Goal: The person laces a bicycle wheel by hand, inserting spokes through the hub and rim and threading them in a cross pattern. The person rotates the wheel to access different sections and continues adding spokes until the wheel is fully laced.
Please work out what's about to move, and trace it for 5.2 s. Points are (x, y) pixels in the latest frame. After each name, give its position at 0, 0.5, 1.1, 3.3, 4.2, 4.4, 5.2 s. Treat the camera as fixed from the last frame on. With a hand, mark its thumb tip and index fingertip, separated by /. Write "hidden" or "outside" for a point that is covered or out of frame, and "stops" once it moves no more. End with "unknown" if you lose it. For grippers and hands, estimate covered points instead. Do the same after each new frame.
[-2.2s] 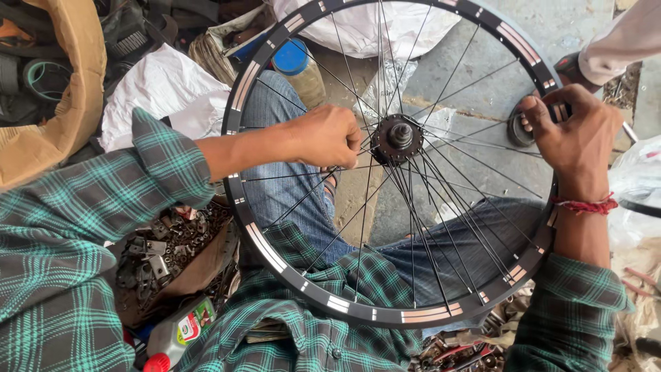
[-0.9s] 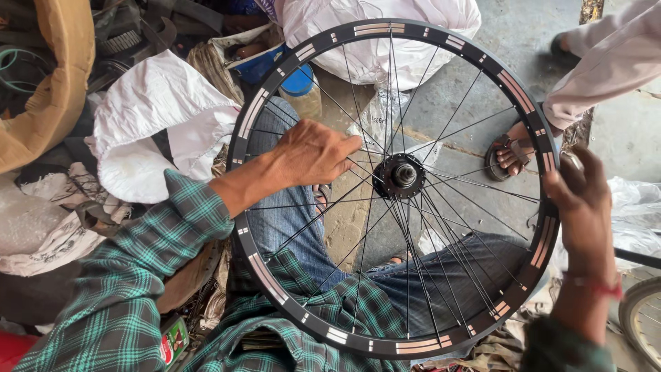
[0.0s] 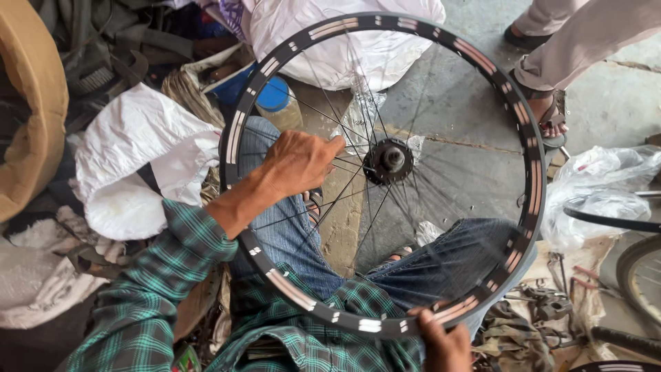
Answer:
black spoked bicycle wheel: (385, 172) (397, 153) (387, 140) (376, 152) (362, 126) (363, 124) (344, 122)
left hand: (327, 164)/(329, 152) (336, 184)/(333, 175) (362, 200)/(358, 187) (376, 231)/(370, 198) (342, 209)/(341, 176) (339, 209)/(338, 176) (328, 210)/(322, 175)
right hand: (427, 314)/(433, 306) (508, 248)/(507, 246) (522, 147)/(523, 137) unknown

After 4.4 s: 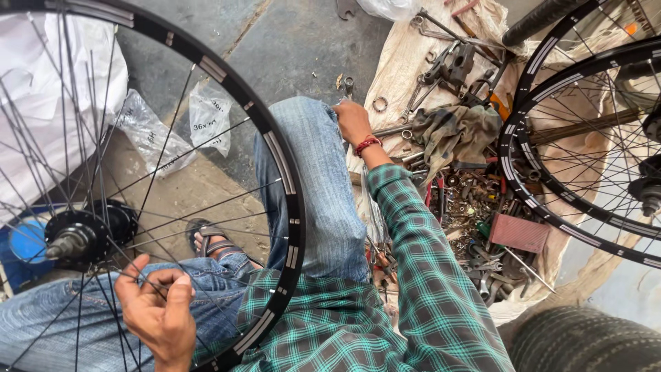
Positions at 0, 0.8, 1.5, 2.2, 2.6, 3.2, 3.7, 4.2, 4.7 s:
black spoked bicycle wheel: (83, 212) (78, 225) (122, 226) (118, 218) (99, 236) (116, 223) (117, 197) (111, 207) (114, 204)
small silver spoke nipple: hidden hidden hidden hidden hidden (227, 280) (218, 268) (218, 275) (229, 269)
left hand: (181, 278)/(145, 259) (181, 284)/(143, 267) (198, 280)/(170, 273) (210, 275)/(183, 287) (228, 292)/(222, 283) (224, 283)/(235, 269) (211, 269)/(218, 262) (207, 281)/(223, 278) (229, 272)/(230, 263)
right hand: (337, 111)/(332, 110) (334, 89)/(335, 87) (340, 81)/(340, 73) (340, 73)/(341, 60) (332, 124)/(343, 88) (242, 268)/(227, 256) (233, 272)/(223, 263) (396, 172)/(397, 165) (398, 180)/(408, 176)

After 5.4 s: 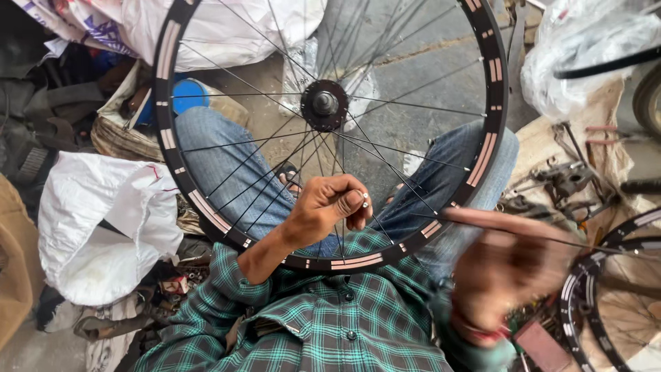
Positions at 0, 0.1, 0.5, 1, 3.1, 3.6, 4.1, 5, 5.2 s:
black spoked bicycle wheel: (328, 103) (329, 107) (319, 101) (322, 102) (335, 79) (329, 85) (319, 96) (311, 101) (312, 100)
single loose black spoke: (563, 242) (530, 222) (486, 209) (486, 218) hidden hidden hidden (480, 286) (471, 282)
left hand: (358, 195)/(365, 207) (359, 195)/(365, 209) (357, 198)/(362, 211) (360, 200)/(365, 213) (372, 219)/(371, 214) (391, 214)/(376, 198) (400, 206)/(385, 196) (395, 209)/(382, 212) (395, 207)/(383, 211)
right hand: (504, 229)/(512, 217) (447, 216)/(460, 205) (435, 207)/(453, 199) (424, 208)/(446, 202) (511, 15)/(512, 24) unknown

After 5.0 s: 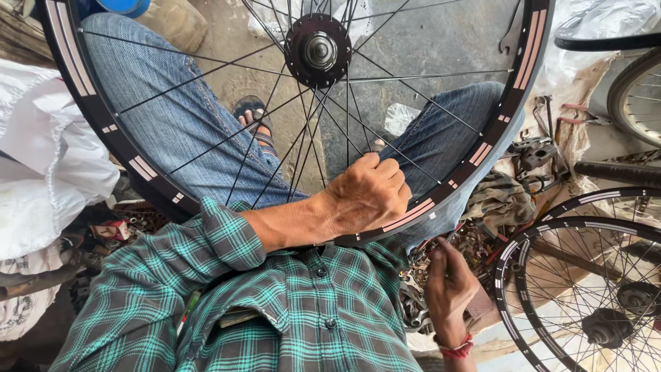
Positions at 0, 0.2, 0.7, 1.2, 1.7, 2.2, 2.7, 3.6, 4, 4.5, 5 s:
black spoked bicycle wheel: (308, 46) (309, 46) (309, 47) (311, 45) (324, 44) (320, 42) (308, 44) (305, 41) (302, 40) (307, 43) (311, 44)
single loose black spoke: (456, 269) (451, 267) (451, 263) (461, 261) (466, 268) (467, 266) (468, 269) stops
left hand: (393, 192)/(378, 195) (393, 190)/(380, 194) (393, 191)/(379, 193) (400, 187)/(390, 187) (444, 159)/(440, 172) (410, 205)/(415, 207) (414, 194)/(430, 184) (414, 208)/(404, 207) (405, 202)/(405, 195) (402, 199)/(399, 197) (414, 208)/(418, 203)
right hand: (440, 249)/(441, 237) (434, 246)/(436, 237) (434, 237)/(437, 228) (444, 228)/(444, 222) (451, 233)/(452, 230) (453, 236)/(449, 229) (453, 240)/(449, 228) (443, 233)/(448, 230) (449, 234)/(449, 229) (447, 233)/(448, 230) (444, 234)/(445, 226)

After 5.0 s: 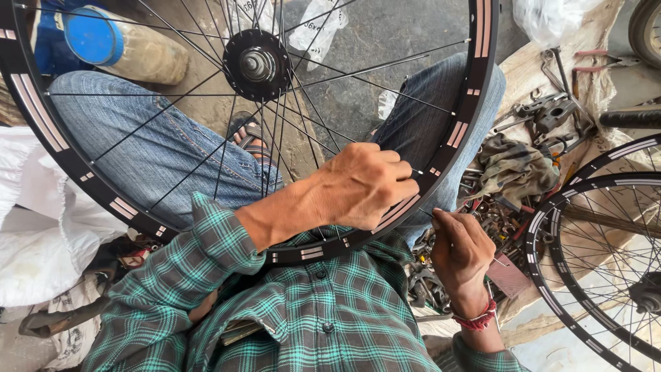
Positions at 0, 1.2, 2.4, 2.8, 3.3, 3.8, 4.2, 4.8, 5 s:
black spoked bicycle wheel: (253, 62) (252, 61) (297, 73) (303, 66) (290, 53) (246, 57) (243, 55) (246, 59) (247, 60)
single loose black spoke: (470, 256) (466, 257) hidden hidden hidden hidden (431, 255) (439, 245) (439, 240)
left hand: (394, 199)/(396, 193) (423, 151)/(423, 176) (396, 158)/(399, 142) (401, 161)/(400, 148) (405, 168)/(409, 157) (378, 187)/(380, 186) (387, 192)/(382, 192) stops
right hand: (440, 219)/(437, 210) (427, 220)/(431, 214) (461, 237)/(464, 235) (446, 244)/(442, 242) (451, 251)/(452, 245) (488, 235)/(484, 224) (428, 253)/(424, 230) (425, 225)/(424, 212) (426, 219)/(424, 207)

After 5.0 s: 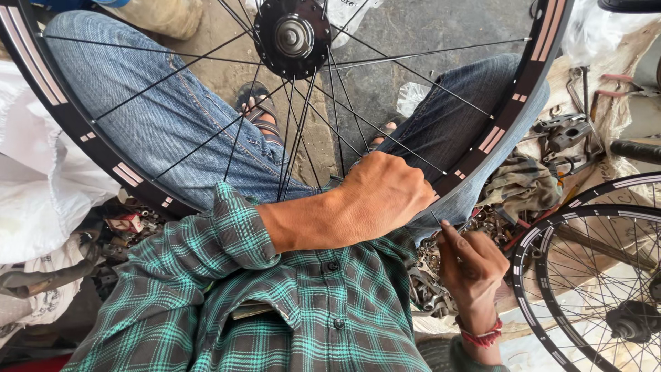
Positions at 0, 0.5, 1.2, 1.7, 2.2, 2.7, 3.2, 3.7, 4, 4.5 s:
black spoked bicycle wheel: (287, 35) (287, 36) (285, 38) (285, 38) (283, 48) (282, 55) (281, 48) stops
single loose black spoke: (454, 256) (462, 251) (466, 256) (468, 260) (462, 275) (462, 278) (461, 275) (459, 271) (456, 275) (454, 274)
left hand: (417, 199)/(411, 198) (415, 199)/(408, 197) (421, 199)/(436, 182) (424, 202)/(453, 184) (416, 226)/(458, 201) (423, 229)/(451, 213) (403, 220)/(450, 204) (420, 214)/(440, 196) (416, 213)/(438, 192) (416, 210)/(436, 192)
right hand: (443, 232)/(445, 221) (451, 221)/(448, 216) (446, 223)/(455, 220) (451, 222)/(465, 228) (440, 243)/(455, 245) (442, 249)/(452, 249) (438, 244)/(444, 246) (441, 244)/(441, 235) (432, 246)/(441, 244) (426, 248)/(437, 240)

